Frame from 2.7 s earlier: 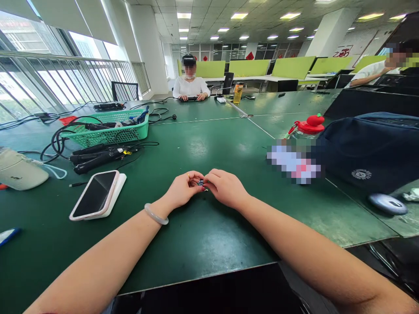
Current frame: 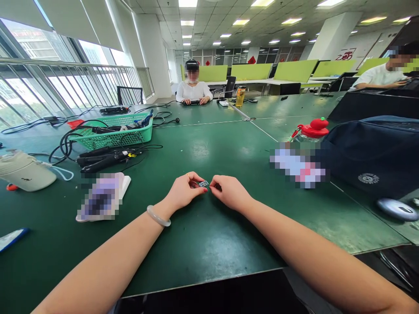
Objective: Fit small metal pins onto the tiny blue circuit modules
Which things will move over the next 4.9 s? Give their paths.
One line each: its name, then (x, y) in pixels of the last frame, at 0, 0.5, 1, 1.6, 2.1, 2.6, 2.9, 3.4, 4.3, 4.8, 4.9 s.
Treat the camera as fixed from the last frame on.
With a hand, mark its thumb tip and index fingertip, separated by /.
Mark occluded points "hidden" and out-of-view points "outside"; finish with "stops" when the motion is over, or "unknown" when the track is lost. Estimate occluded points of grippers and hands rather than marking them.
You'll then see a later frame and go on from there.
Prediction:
right hand: (212, 188)/(213, 190) (210, 184)/(207, 184) (210, 184)/(206, 181) (208, 185)/(206, 185) (211, 191)/(213, 191) (214, 188)/(214, 190) (218, 190)/(217, 193) (213, 184)/(212, 187) (210, 187)/(208, 182) (204, 192)/(206, 190) (204, 192)/(206, 190)

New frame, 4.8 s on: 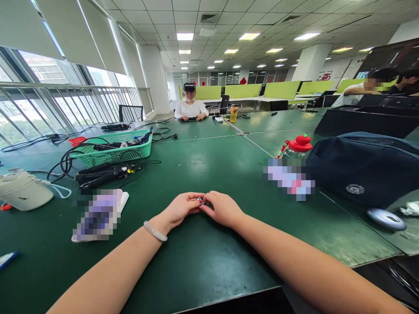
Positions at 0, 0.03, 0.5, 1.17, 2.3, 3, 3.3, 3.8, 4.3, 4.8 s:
tiny blue circuit module: (201, 200) (200, 199) hidden hidden (204, 201) (195, 191) (197, 194) (204, 196) (205, 199) (202, 199)
left hand: (206, 202)/(208, 198) (206, 202)/(208, 198) (150, 191)/(154, 187) (148, 187)/(147, 185) (206, 199)/(206, 205) (196, 189)/(201, 189) (200, 194)/(202, 189) (206, 203)/(207, 190) (207, 204)/(208, 192) (209, 207)/(210, 191)
right hand: (202, 206)/(205, 205) (202, 207)/(204, 205) (216, 192)/(214, 195) (215, 194)/(213, 196) (210, 208)/(208, 199) (211, 197)/(208, 197) (211, 193)/(207, 194) (209, 192)/(214, 201) (207, 195)/(210, 202) (205, 199)/(209, 205)

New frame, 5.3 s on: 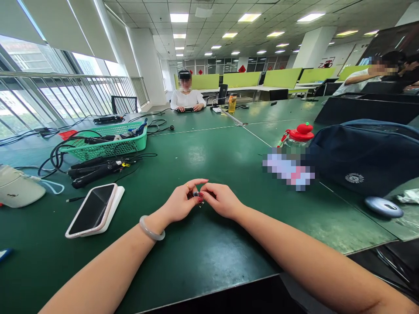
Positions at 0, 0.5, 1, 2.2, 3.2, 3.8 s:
tiny blue circuit module: (197, 194) (190, 187) (195, 192) (197, 191) (198, 192) (200, 196)
left hand: (203, 197)/(206, 182) (195, 189)/(198, 183) (198, 194)/(201, 187) (198, 196)/(200, 189) (200, 196)/(200, 190) (204, 201)/(204, 193)
right hand: (200, 193)/(202, 199) (206, 198)/(204, 195) (204, 198)/(206, 199) (204, 198)/(207, 197) (211, 205)/(209, 202) (206, 194)/(205, 196)

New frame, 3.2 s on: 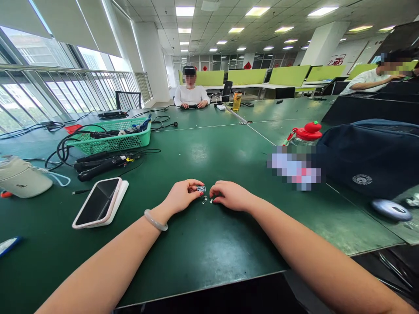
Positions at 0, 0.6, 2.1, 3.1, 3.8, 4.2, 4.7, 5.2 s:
tiny blue circuit module: (201, 188) (204, 193) (202, 191) (202, 194) (203, 194) (203, 194) (195, 180) (199, 184)
small metal pin: (211, 200) (207, 190) hidden hidden hidden hidden hidden hidden
left hand: (203, 193)/(203, 186) (207, 197)/(207, 190) (206, 196)/(206, 190) (206, 199)/(206, 190) (206, 200)/(208, 193) (207, 199)/(208, 192) (200, 183)/(196, 178) (202, 189)/(200, 182)
right hand: (214, 202)/(212, 199) (210, 190)/(208, 193) (210, 191)/(207, 192) (204, 192)/(208, 190) (205, 192)/(207, 189) (204, 192)/(206, 189) (204, 204)/(202, 200) (209, 194)/(210, 196)

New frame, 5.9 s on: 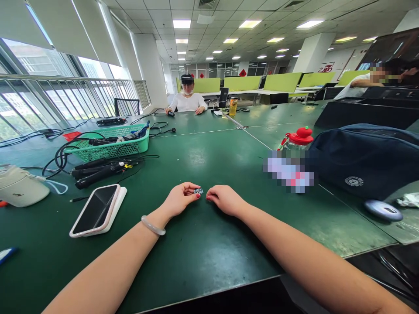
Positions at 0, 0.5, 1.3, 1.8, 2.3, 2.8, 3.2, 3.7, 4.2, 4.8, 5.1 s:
tiny blue circuit module: (198, 191) (199, 191) (200, 193) (199, 191) (197, 191) (198, 191) (197, 189) (202, 196) stops
left hand: (201, 196)/(200, 189) (201, 197)/(200, 189) (205, 199)/(201, 192) (204, 196)/(200, 191) (200, 194)/(199, 190) (200, 194)/(200, 189) (201, 190)/(199, 187) (206, 202)/(204, 196) stops
right hand: (208, 197)/(207, 201) (209, 188)/(209, 192) (205, 193)/(204, 194) (205, 194)/(202, 196) (205, 194)/(198, 194) (205, 193)/(200, 192) (208, 204)/(205, 196) (211, 204)/(215, 202) (218, 195)/(218, 198) stops

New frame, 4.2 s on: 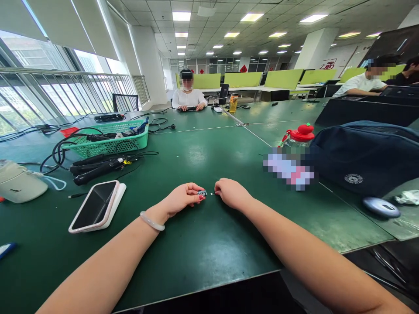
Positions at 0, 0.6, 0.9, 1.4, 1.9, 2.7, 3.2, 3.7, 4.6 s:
left hand: (206, 199)/(204, 193) (207, 199)/(204, 195) (208, 200)/(205, 195) (208, 200)/(204, 196) (208, 200)/(205, 195) (206, 194)/(209, 190) (164, 180)/(167, 177) unknown
right hand: (218, 192)/(218, 194) (216, 193)/(217, 193) (215, 193)/(217, 195) (207, 194)/(207, 195) (207, 194)/(207, 196) (202, 196)/(207, 195) (207, 188)/(209, 191) (211, 186)/(211, 190) (211, 187)/(211, 191)

